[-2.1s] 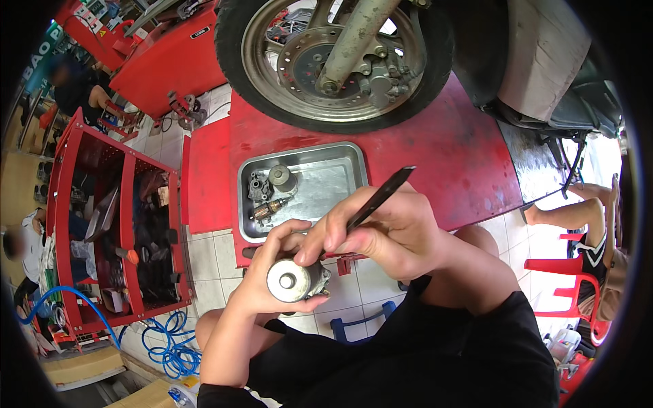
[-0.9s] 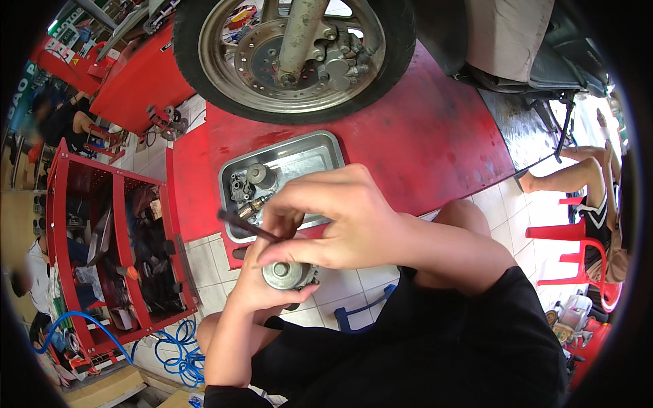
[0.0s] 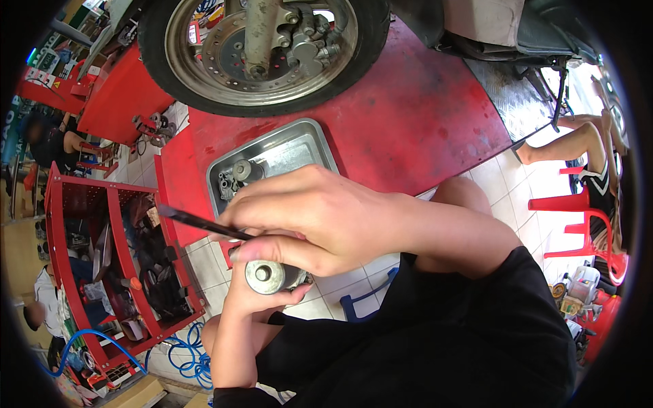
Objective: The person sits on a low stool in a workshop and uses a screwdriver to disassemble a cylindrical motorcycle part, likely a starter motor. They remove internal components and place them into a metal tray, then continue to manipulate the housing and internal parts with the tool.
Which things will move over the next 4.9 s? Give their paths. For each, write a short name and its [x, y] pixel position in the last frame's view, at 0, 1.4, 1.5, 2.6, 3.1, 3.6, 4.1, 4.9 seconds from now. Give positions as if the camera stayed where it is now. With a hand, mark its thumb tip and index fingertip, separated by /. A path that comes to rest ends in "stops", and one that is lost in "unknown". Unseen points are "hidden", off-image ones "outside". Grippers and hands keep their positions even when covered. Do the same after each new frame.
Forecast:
grey cylindrical starter motor: [272, 274] [276, 279] [276, 280] [278, 272] [302, 255] [303, 256] [302, 256] [236, 211]
long black screwdriver shaft: [212, 227] [219, 241] [222, 240] [227, 220] [305, 194] [305, 202] [306, 202] [289, 182]
left hand: [307, 291]/[283, 230] [304, 297]/[285, 238] [305, 297]/[286, 237] [310, 292]/[290, 228] [322, 283]/[299, 211] [322, 283]/[302, 215] [322, 281]/[302, 214] [260, 208]/[243, 185]
right hand: [251, 257]/[237, 228] [259, 261]/[252, 240] [259, 259]/[254, 239] [264, 257]/[253, 236] [296, 237]/[289, 238] [294, 241]/[290, 238] [292, 242]/[290, 239] [281, 208]/[269, 185]

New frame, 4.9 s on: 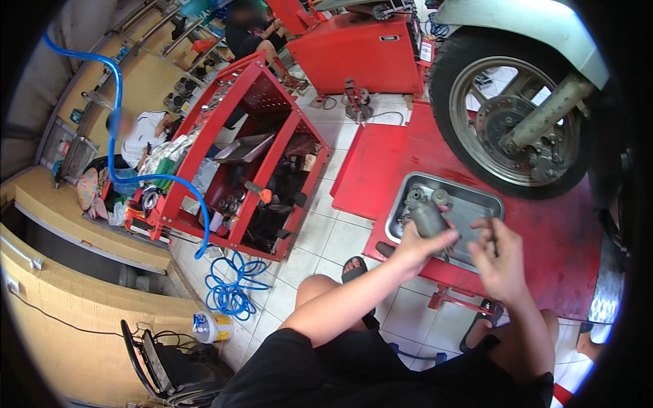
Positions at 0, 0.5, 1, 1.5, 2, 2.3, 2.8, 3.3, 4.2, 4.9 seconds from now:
grey cylindrical starter motor: [431, 221] [434, 215] [444, 224] [413, 241] [397, 212] [403, 207] [421, 221] [431, 230] stops
long black screwdriver shaft: [492, 235] [463, 224] [484, 222] [456, 228] [492, 242] [486, 246] [459, 237] stops
left hand: [452, 234]/[446, 209] [413, 198]/[447, 199] [399, 224]/[434, 199] [398, 204]/[439, 219] [371, 193]/[400, 197] [372, 193]/[402, 191] [385, 198]/[418, 200] [393, 201]/[425, 210] stops
right hand: [476, 246]/[478, 226] [438, 256]/[464, 213] [447, 265]/[456, 217] [433, 268]/[439, 242] [485, 249]/[486, 242] [482, 255]/[481, 248] [438, 247]/[443, 236] [439, 251]/[451, 241] [439, 254]/[452, 248] [439, 254]/[456, 253]

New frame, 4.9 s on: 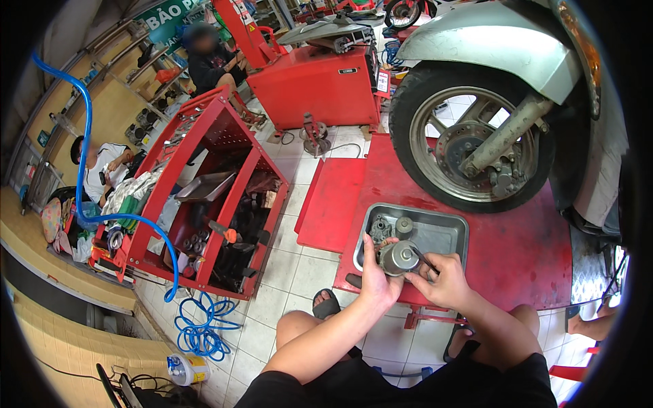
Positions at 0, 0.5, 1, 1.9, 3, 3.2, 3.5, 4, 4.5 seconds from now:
grey cylindrical starter motor: [400, 258] [394, 260] [393, 259] [388, 257] [389, 251] [389, 251] [393, 254] [397, 257] [400, 260]
long black screwdriver shaft: [426, 262] [421, 259] [419, 259] [414, 256] [459, 235] [464, 237] [469, 250] [460, 259] [458, 257]
left hand: [361, 235]/[395, 240] [358, 234]/[391, 240] [358, 234]/[390, 241] [356, 233]/[387, 233] [351, 229]/[388, 229] [350, 229]/[389, 232] [354, 230]/[391, 234] [359, 232]/[389, 239] [367, 234]/[393, 244]
right hand: [410, 279]/[427, 276] [409, 281]/[419, 272] [408, 280]/[415, 269] [407, 277]/[417, 271] [450, 238]/[438, 241] [457, 240]/[447, 241] [458, 252]/[446, 257] [441, 266]/[435, 266] [439, 267]/[438, 237]

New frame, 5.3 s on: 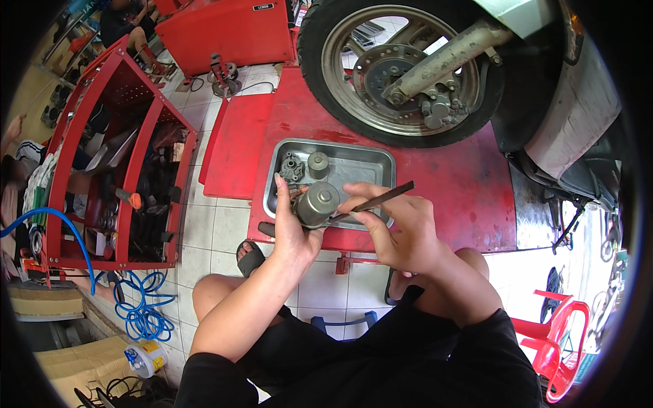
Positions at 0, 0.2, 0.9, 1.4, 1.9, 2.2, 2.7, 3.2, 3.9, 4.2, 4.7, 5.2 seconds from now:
long black screwdriver shaft: [372, 202] [377, 196] [379, 205] [378, 208] [373, 204] [374, 210] [373, 216] [377, 208] [379, 208] [377, 210] [376, 211] [374, 217]
right hand: [358, 216]/[353, 190] [354, 211]/[355, 186] [360, 213]/[352, 191] [354, 222]/[352, 196] [360, 221]/[351, 193] [355, 223]/[354, 194] [358, 227]/[351, 203] [351, 223]/[356, 212] [353, 221]/[358, 211] [354, 223]/[358, 214] [353, 224]/[353, 213] [360, 220]/[350, 222]

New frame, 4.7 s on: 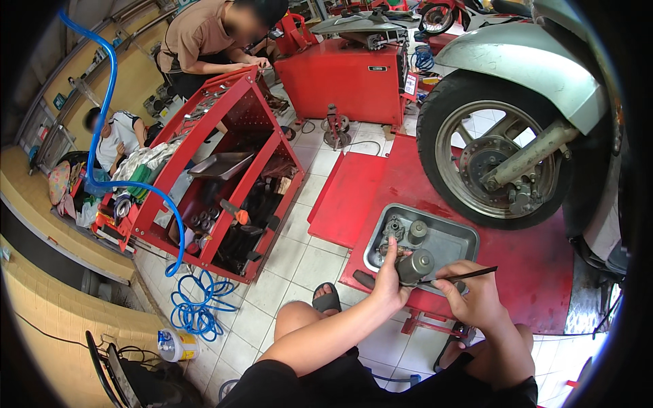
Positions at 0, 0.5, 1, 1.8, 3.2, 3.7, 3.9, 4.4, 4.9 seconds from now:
grey cylindrical starter motor: [414, 266] [416, 270] [416, 269] [417, 271] [417, 270] [415, 272] [413, 272] [401, 259] [404, 263]
long black screwdriver shaft: [458, 277] [455, 282] [458, 280] [450, 287] [461, 292] [452, 289] [454, 286] [476, 270] [464, 278]
left hand: [388, 240]/[407, 254] [391, 240]/[408, 255] [389, 240]/[408, 255] [391, 241]/[409, 256] [392, 238]/[410, 254] [389, 241]/[408, 257] [389, 240]/[408, 255] [374, 230]/[406, 238] [378, 230]/[403, 243]
right hand: [439, 285]/[441, 276] [444, 283]/[436, 283] [438, 284]/[435, 284] [429, 293]/[429, 288] [438, 297]/[435, 292] [428, 294]/[428, 287] [429, 294]/[427, 287] [450, 275]/[443, 270] [436, 281]/[431, 279]

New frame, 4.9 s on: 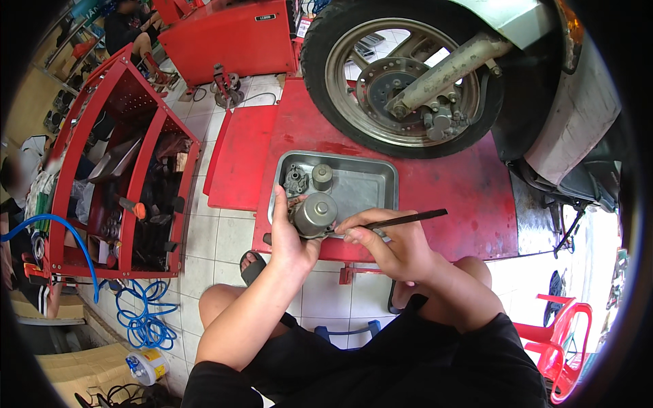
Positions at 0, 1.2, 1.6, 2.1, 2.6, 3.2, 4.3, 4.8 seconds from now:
grey cylindrical starter motor: [313, 215] [327, 222] [325, 222] [322, 219] [287, 195] [307, 206] [329, 207] [342, 194]
long black screwdriver shaft: [388, 222] [382, 229] [381, 237] [383, 231] [394, 213] [383, 222] [354, 193] [384, 197]
left hand: [273, 186]/[307, 193] [287, 191]/[315, 204] [286, 192]/[314, 202] [281, 191]/[310, 202] [245, 175]/[282, 176] [255, 178]/[292, 188] [286, 166]/[319, 182] [295, 169]/[306, 148]
right hand: [353, 233]/[346, 230] [351, 242]/[348, 235] [352, 249]/[347, 240] [354, 242]/[351, 234] [363, 221]/[360, 211] [355, 230]/[350, 220] [335, 218]/[347, 183] [354, 212]/[353, 195]

